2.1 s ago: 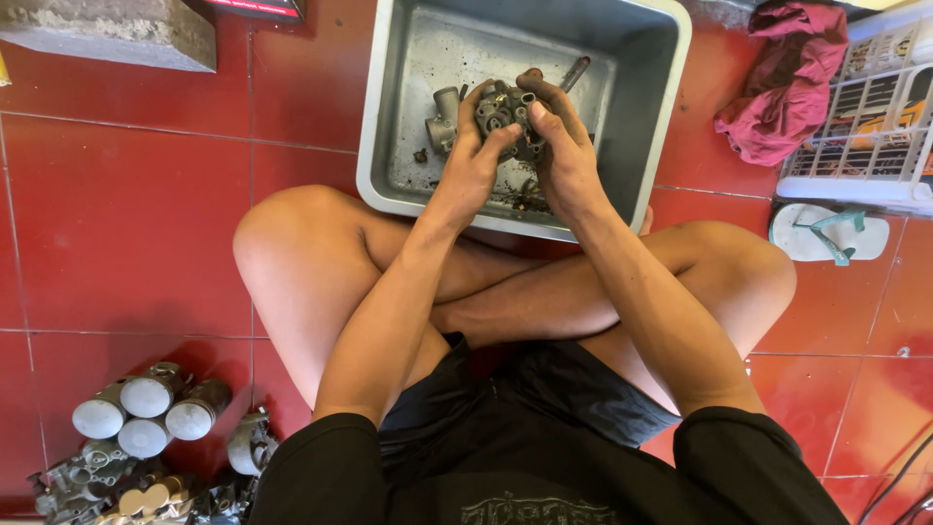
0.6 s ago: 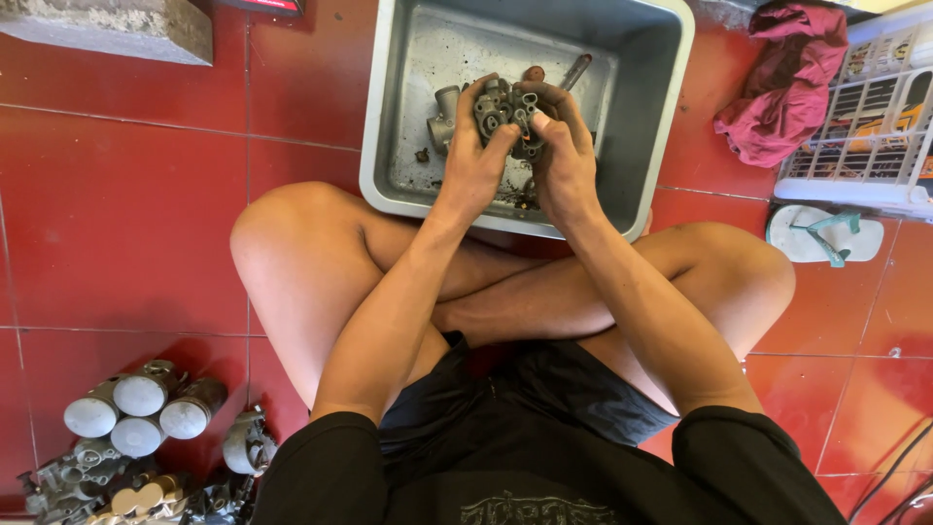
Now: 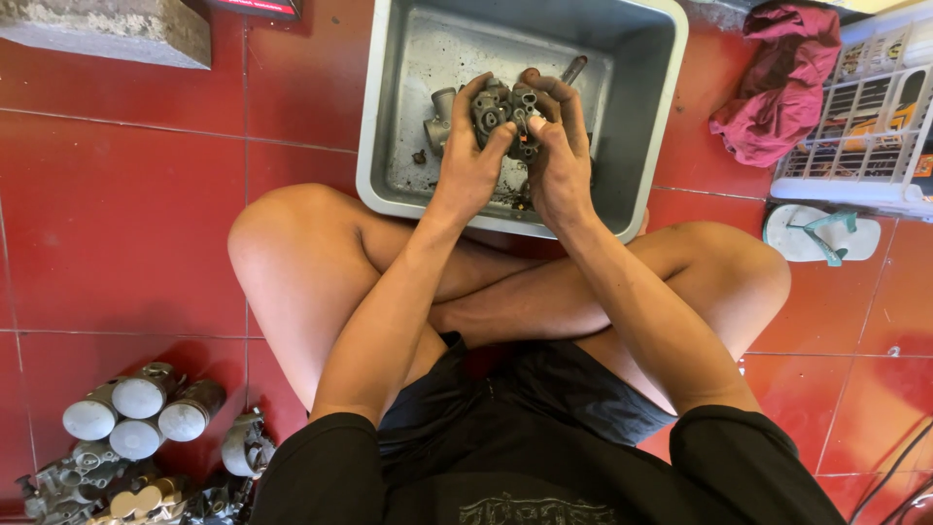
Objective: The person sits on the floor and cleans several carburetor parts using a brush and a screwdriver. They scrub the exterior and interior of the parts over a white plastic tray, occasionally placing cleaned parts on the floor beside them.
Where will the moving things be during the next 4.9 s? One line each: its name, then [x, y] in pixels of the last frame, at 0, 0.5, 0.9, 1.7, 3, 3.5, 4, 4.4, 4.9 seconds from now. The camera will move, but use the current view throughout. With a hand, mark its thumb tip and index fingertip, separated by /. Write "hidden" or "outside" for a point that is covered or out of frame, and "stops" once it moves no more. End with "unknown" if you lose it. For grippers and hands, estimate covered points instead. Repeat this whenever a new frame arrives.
large grey carburetor body: [504, 114] [502, 111] [501, 108] [486, 103] [475, 102] [478, 102] [476, 102] [471, 103] [468, 99]
left hand: [509, 131]/[487, 76] [501, 122]/[486, 71] [495, 116]/[484, 69] [465, 104]/[469, 58] [485, 134]/[451, 70] [497, 140]/[455, 72] [498, 138]/[448, 70] [492, 137]/[442, 75] [489, 138]/[439, 70]
right hand: [534, 127]/[535, 84] [521, 133]/[529, 124] [517, 133]/[517, 113] [520, 158]/[531, 122] [496, 129]/[501, 109] [499, 125]/[501, 108] [505, 125]/[500, 112] [499, 123]/[492, 108] [498, 121]/[486, 103]

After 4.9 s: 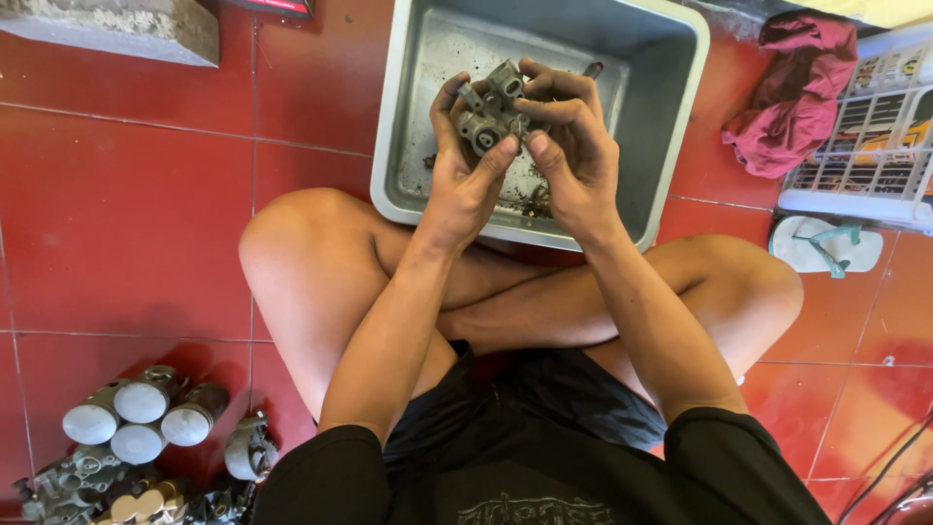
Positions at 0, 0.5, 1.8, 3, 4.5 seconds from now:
large grey carburetor body: [494, 111] [478, 98] [440, 94] [497, 123] [172, 422]
orange-handled paintbrush: hidden [525, 142] [524, 122] [564, 99] [173, 440]
left hand: [512, 150]/[461, 76] [511, 141]/[445, 68] [393, 109]/[416, 62] [472, 103]/[485, 72] [215, 405]/[149, 430]
right hand: [529, 139]/[516, 119] [529, 137]/[528, 102] [536, 147]/[552, 124] [586, 128]/[590, 131] [208, 435]/[221, 409]

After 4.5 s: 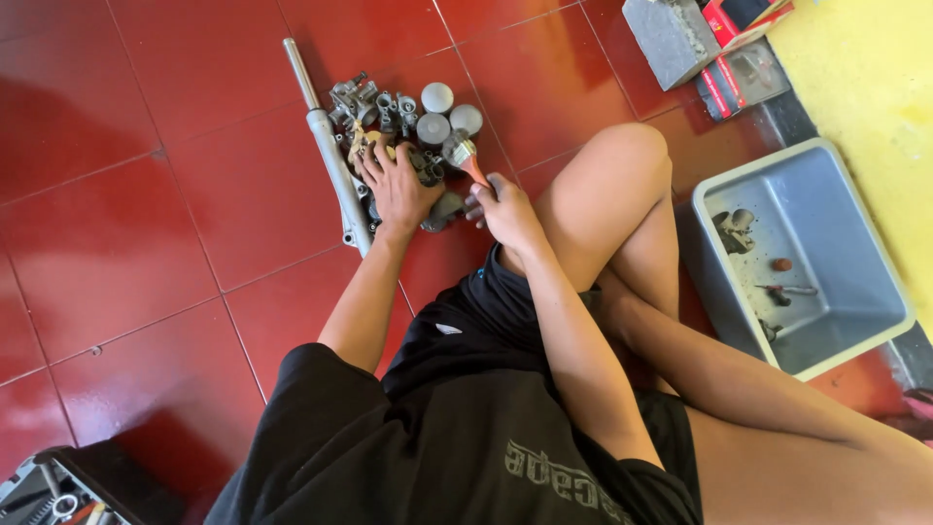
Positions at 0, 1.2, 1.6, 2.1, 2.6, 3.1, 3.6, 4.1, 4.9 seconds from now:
small carburetor with round cap: [733, 230] hidden hidden hidden hidden [819, 205] [805, 197] [805, 171] [822, 166]
silver carburetor with wide tube: hidden [752, 209] [737, 221] [724, 232] [716, 240] stops
orange-handled paintbrush: [471, 163] outside outside [832, 275] [808, 287] [787, 262] stops
long black-handled screwdriver: [753, 302] [753, 302] [753, 302] [753, 302] [753, 302] [753, 302] [753, 302] [743, 290] [837, 250]
left hand: [443, 187]/[409, 152] [792, 244]/[817, 202] [766, 234]/[798, 197] [749, 234]/[785, 211] [877, 221]/[880, 197] [872, 170]/[849, 194] [849, 188]/[816, 176] [836, 132]/[834, 158] [855, 141]/[843, 151]
right hand: [469, 186]/[473, 187] outside [928, 286]/outside [840, 289]/[858, 274] [802, 285]/[823, 285] [816, 284]/[824, 278] [760, 297]/[760, 304] [748, 301]/[760, 271] [841, 277]/[839, 270]

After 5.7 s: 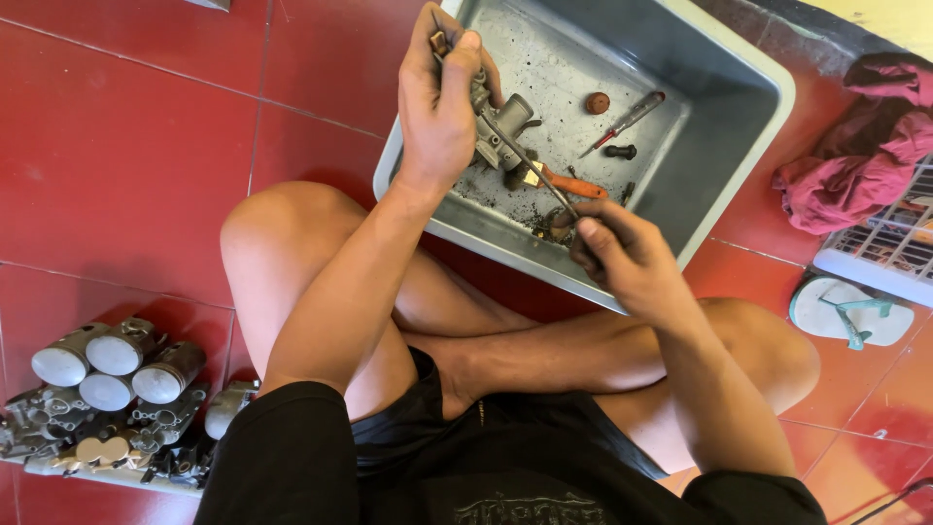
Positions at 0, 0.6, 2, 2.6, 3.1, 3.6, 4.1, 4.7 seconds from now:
small carburetor with round cap: [469, 80] [459, 76] hidden [437, 141] [481, 171] [558, 211] [478, 121] [461, 99]
long black-handled screwdriver: [557, 195] [537, 187] [710, 159] [696, 148] [687, 165] [669, 163] [618, 175] [563, 221]
left hand: [469, 43]/[471, 55] [439, 35]/[457, 34] unknown
right hand: [584, 224]/[560, 225] [558, 233]/[557, 208] [705, 214]/[691, 199] [648, 211]/[663, 187] [632, 242]/[647, 207] [602, 213]/[611, 210] [611, 238]/[600, 189] [590, 270]/[571, 245]

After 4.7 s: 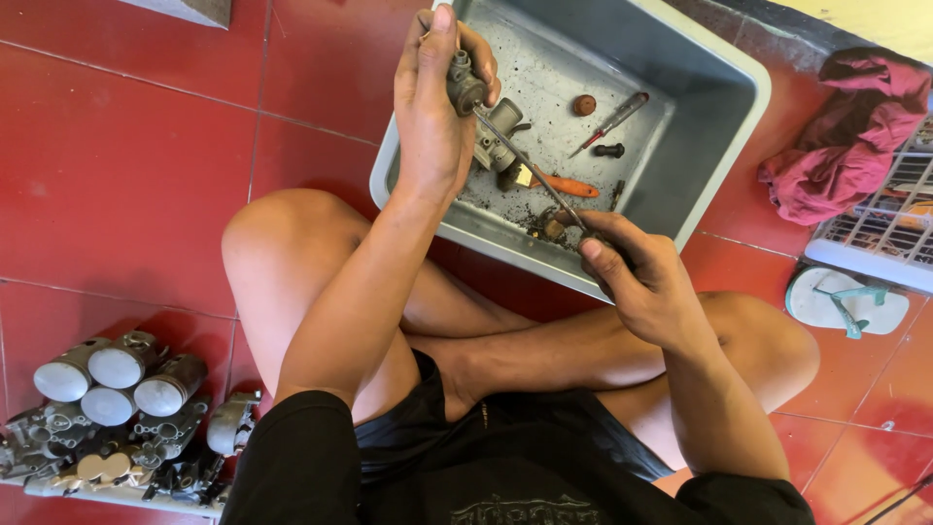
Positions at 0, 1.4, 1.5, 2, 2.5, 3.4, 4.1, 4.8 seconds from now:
small carburetor with round cap: [462, 80] [469, 71] [469, 68] [468, 47] [533, 88] [557, 145] [575, 155] [575, 152]
long black-handled screwdriver: [561, 201] [542, 183] [545, 184] [551, 167] [649, 186] [770, 277] [671, 176] [662, 177]
left hand: [437, 23]/[459, 45] [478, 39]/[472, 67] [479, 33]/[472, 64] [484, 21]/[492, 39] [529, 58]/[541, 58] [556, 111]/[575, 143] [575, 119]/[580, 156] [576, 119]/[583, 156]
right hand: [589, 246]/[570, 224] [565, 229]/[569, 235] [567, 227]/[573, 232] [575, 204]/[577, 203] [689, 243]/[703, 191] outside [880, 189]/[817, 200] [824, 229]/[787, 237]

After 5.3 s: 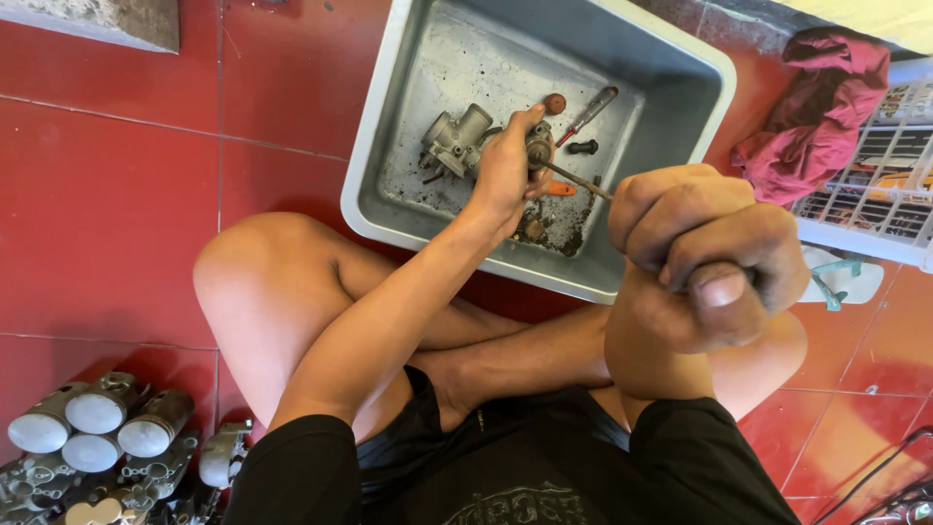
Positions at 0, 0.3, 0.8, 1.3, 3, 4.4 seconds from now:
small carburetor with round cap: [538, 146] [535, 146] [537, 146] [521, 139] [470, 98] [508, 119]
long black-handled screwdriver: [595, 190] [587, 186] [594, 189] [589, 190] [615, 242] [586, 206]
left hand: [534, 110]/[536, 153] [529, 109]/[536, 149] [533, 110]/[541, 148] [522, 105]/[524, 139] [456, 47]/[492, 87] [507, 71]/[518, 114]
right hand: [705, 273]/[678, 280] [687, 275]/[660, 278] [726, 278]/[696, 286] [711, 272]/[691, 303] [776, 416]/[765, 416] [724, 367]/[698, 370]

